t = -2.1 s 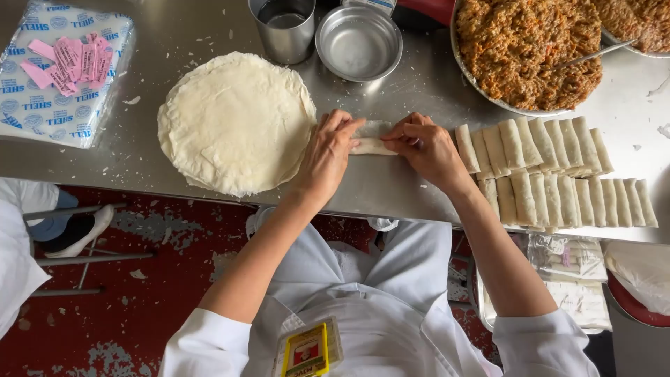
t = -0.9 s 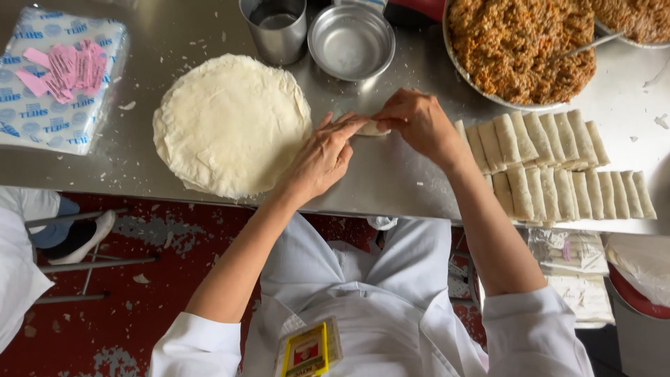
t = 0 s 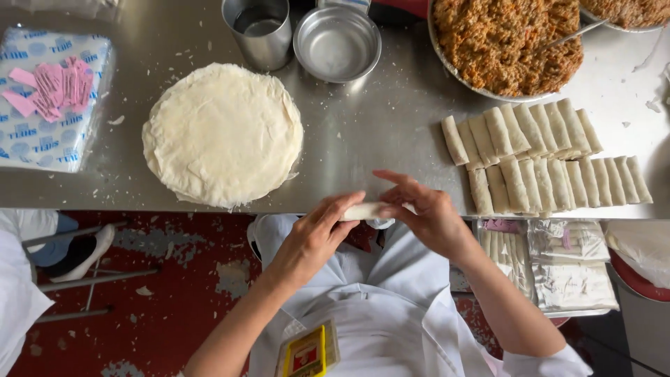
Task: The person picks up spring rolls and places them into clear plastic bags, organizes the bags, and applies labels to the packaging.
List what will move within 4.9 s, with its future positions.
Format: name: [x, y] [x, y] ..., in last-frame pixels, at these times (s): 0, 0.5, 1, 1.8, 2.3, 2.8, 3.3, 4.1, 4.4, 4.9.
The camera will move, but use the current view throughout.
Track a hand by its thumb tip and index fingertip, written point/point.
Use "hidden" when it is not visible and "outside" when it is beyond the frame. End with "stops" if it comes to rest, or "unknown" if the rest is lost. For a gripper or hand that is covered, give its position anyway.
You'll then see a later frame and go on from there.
spring roll: [365, 212] [391, 232] [436, 265] [385, 264] [345, 234] [279, 199] [373, 153] [335, 168] [335, 183] [354, 187]
spring roll: hidden hidden hidden hidden hidden hidden [392, 180] [376, 182] [375, 182] [418, 188]
clear plastic bag of spring rolls: [505, 262] [505, 262] [505, 262] [505, 269] [579, 311] [426, 208] [365, 186] [348, 182] stops
left hand: [359, 225]/[365, 195] [385, 246]/[384, 214] [436, 282]/[442, 255] [394, 278]/[397, 255] [353, 250]/[359, 219] [289, 213]/[288, 178] [369, 166]/[368, 140] [339, 178]/[332, 149] [341, 191]/[341, 166] [354, 198]/[359, 172]
right hand: [379, 215]/[378, 174] [397, 241]/[407, 220] [465, 274]/[476, 245] [516, 294]/[512, 305] [621, 316]/[609, 311] [509, 209]/[504, 222] [444, 189]/[428, 177] [407, 186]/[401, 181] [400, 179]/[396, 181] [447, 189]/[451, 200]

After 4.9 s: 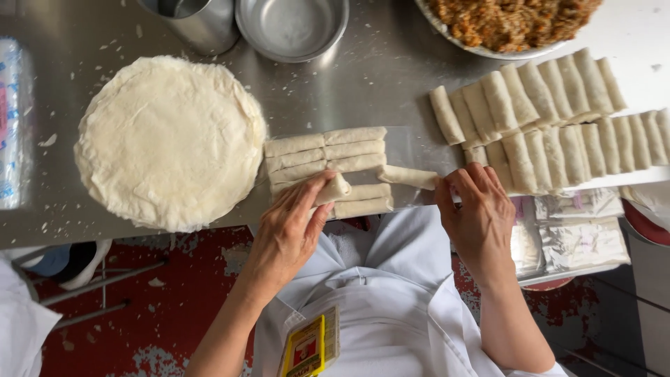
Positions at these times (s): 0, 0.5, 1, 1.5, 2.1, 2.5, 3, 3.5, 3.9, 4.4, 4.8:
spring roll: [332, 190] [342, 199] [379, 201] [410, 175] [406, 190] [474, 195] [400, 180] [365, 183] [359, 180] hidden hidden
spring roll: [408, 177] [465, 156] [454, 113] stops
clear plastic bag of spring rolls: [331, 174] [331, 174] [331, 174] [331, 174] [331, 174] [331, 174] [332, 181] [327, 180] [330, 177] [327, 188] [328, 180]
left hand: [333, 205]/[335, 173] [353, 219]/[350, 186] [388, 218]/[380, 173] [410, 235]/[373, 159] [390, 201]/[387, 179] [376, 171]/[417, 152] [394, 163]/[418, 151] [311, 189]/[320, 158] [370, 228]/[361, 166] [391, 169]/[394, 120] [383, 134]/[393, 125]
right hand: [441, 177]/[447, 189] [470, 165]/[472, 156] [443, 176]/[448, 139] [428, 173]/[418, 152] [404, 204]/[409, 163] [466, 196]/[489, 170] [406, 187]/[429, 129] [415, 178]/[416, 122] [396, 184]/[410, 127] [418, 207]/[433, 148] [407, 207]/[427, 152]

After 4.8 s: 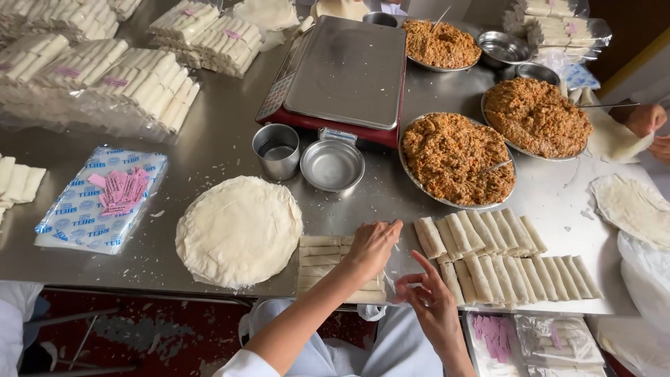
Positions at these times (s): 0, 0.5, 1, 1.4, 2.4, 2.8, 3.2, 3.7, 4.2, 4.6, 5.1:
clear plastic bag of spring rolls: [343, 269] [408, 272] [420, 31] [365, 59] [348, 76] [343, 82] [332, 77] [367, 79] [367, 79] [361, 77] [345, 263]
left hand: [386, 244]/[393, 238] [358, 265]/[350, 224] [358, 257]/[340, 222] [362, 253]/[347, 221] [369, 252]/[357, 221] [372, 250]/[358, 221] [373, 251]/[360, 223] [377, 249]/[365, 224] [387, 252]/[372, 226] [384, 254]/[370, 227] [299, 264]/[347, 243]
right hand: [400, 291]/[414, 254] [405, 244]/[409, 246] outside/[476, 9] [399, 40]/[398, 58] unknown

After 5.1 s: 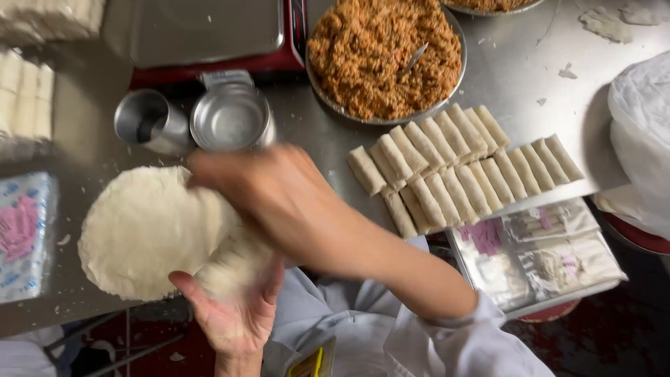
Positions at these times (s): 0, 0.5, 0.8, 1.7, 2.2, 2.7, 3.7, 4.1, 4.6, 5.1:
clear plastic bag of spring rolls: [239, 262] [275, 225] [281, 237] [281, 237] [281, 237] [281, 237] [281, 237] [285, 242] [272, 240] [272, 244]
pink paper label: hidden hidden hidden hidden [492, 251] [465, 277] [386, 266] [346, 227] [292, 235] [288, 237]
left hand: [182, 281]/[247, 230] [277, 248]/[283, 229] [278, 258]/[289, 236] [324, 273]/[312, 233] [318, 281]/[309, 241] [368, 316]/[370, 282] [326, 239]/[335, 225] [344, 210]/[340, 212] [284, 237]/[285, 220] [276, 281]/[237, 241]
right hand: [221, 187]/[202, 197] [336, 214]/[308, 214] [348, 249]/[350, 219] [496, 259]/[493, 251] [491, 244]/[489, 241] [464, 274]/[465, 282] [391, 264]/[387, 263] [360, 225]/[372, 184] [302, 234]/[304, 171] [326, 240]/[333, 193]

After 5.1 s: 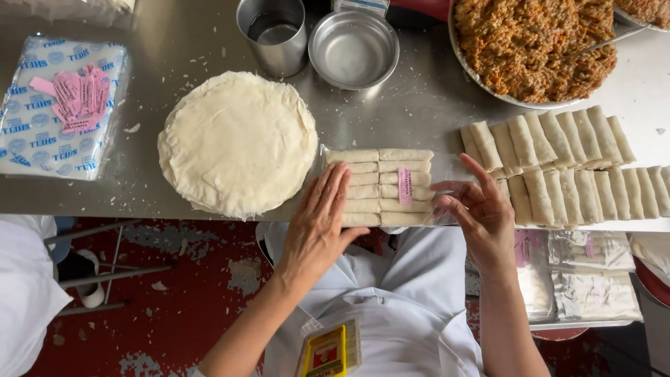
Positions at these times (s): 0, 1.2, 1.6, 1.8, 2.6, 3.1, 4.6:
clear plastic bag of spring rolls: [378, 187] [409, 261] [511, 306] [606, 320] [600, 290] [599, 290] [601, 284]
pink paper label: [404, 185] [523, 303] [645, 352] outside [643, 299] [634, 295] [618, 286]
empty clear plastic bag: hidden hidden hidden hidden [552, 286] [552, 286] [529, 284]
left hand: [373, 226]/[353, 173] [432, 285]/[425, 260] [512, 333]/[507, 305] [529, 334]/[532, 289] [490, 294]/[483, 269] [470, 297]/[468, 275] [414, 277]/[419, 260]
right hand: [446, 199]/[469, 153] [519, 332]/[514, 292] [519, 319]/[510, 304] [606, 316]/[614, 318] [610, 301]/[617, 311] [613, 301]/[631, 314] [524, 305]/[525, 297]

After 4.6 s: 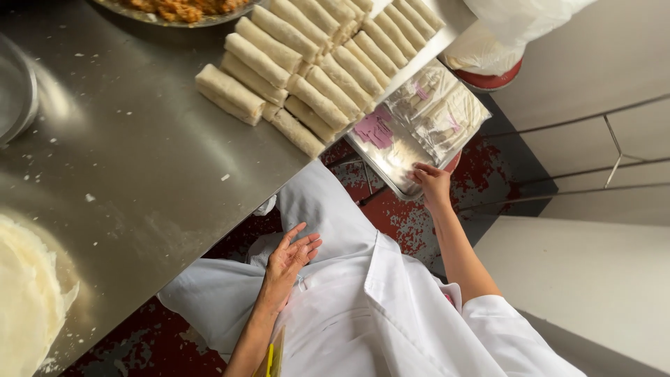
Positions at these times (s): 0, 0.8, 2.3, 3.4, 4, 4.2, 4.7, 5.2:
empty clear plastic bag: [403, 162] [331, 230] [294, 218] [288, 261] outside outside [130, 294] [179, 254]
left hand: [307, 246]/[304, 223] [350, 243]/[347, 200] [282, 232]/[289, 229] [289, 280]/[292, 259] [30, 292]/[85, 327] [141, 295]/[170, 305] [240, 241]/[240, 240] [336, 230]/[338, 221]
right hand: [417, 174]/[414, 167] [342, 231]/[341, 231] [373, 127]/[376, 102] [317, 225]/[310, 225] [127, 343]/[138, 295] [191, 277]/[175, 270] [292, 253]/[282, 246] [283, 263]/[227, 176]

